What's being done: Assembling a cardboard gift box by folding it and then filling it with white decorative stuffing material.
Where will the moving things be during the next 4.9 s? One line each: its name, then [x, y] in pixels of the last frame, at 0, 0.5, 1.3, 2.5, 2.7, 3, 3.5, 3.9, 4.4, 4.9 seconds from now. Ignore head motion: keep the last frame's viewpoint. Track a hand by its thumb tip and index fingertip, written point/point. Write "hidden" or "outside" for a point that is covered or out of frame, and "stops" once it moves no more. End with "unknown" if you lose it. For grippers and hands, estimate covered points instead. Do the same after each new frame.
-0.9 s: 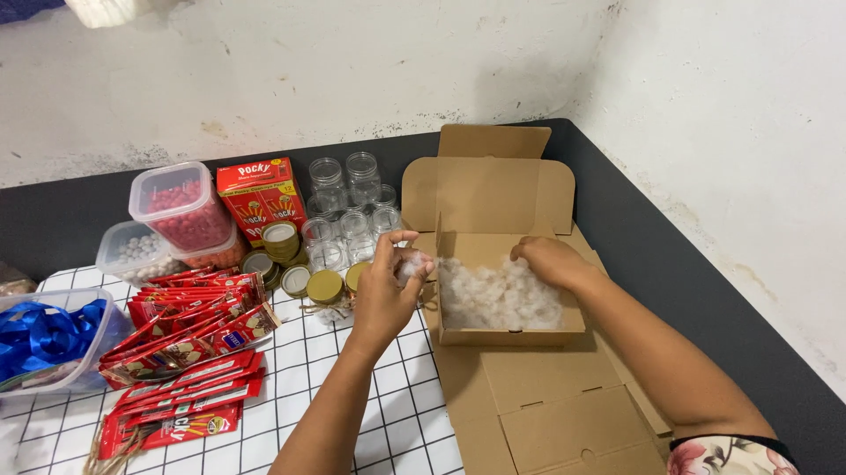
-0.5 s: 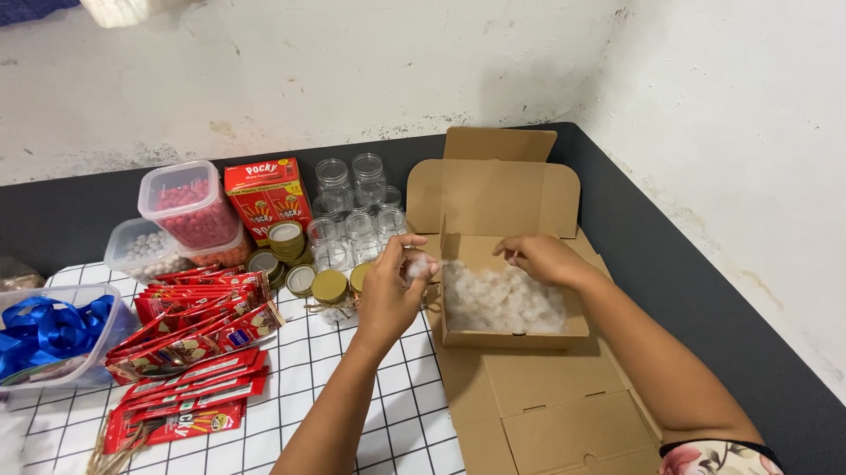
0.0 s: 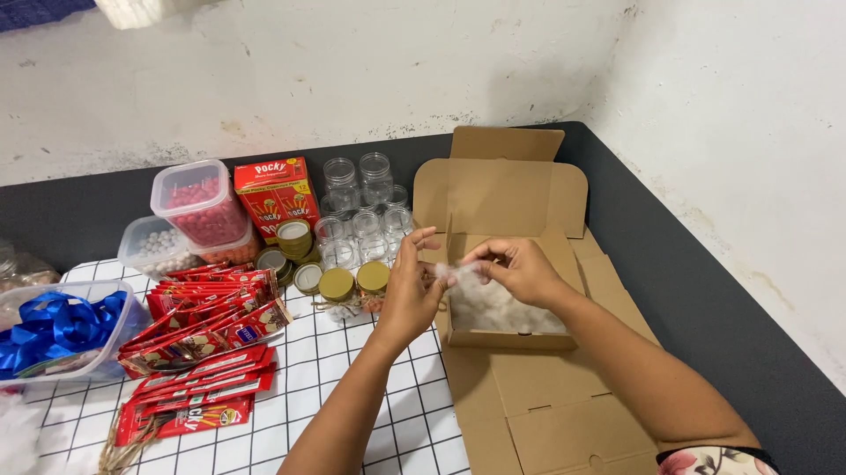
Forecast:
small tuft of white stuffing: [461, 277] [469, 261] [470, 278] hidden hidden hidden hidden hidden hidden hidden
left hand: [449, 279]/[431, 232] [443, 267]/[426, 234] [438, 267]/[425, 232] [432, 262]/[418, 227] [429, 261]/[413, 226] [452, 272]/[453, 249] [462, 315]/[458, 319] [462, 299]/[464, 289] unknown
right hand: [472, 266]/[466, 257] [476, 260]/[473, 251] [475, 286]/[471, 272] [473, 323]/[476, 323] [510, 309]/[514, 320] [637, 356]/[625, 364] [651, 399]/[636, 397] [640, 395]/[628, 395] [627, 384]/[614, 383] [604, 380]/[589, 378]

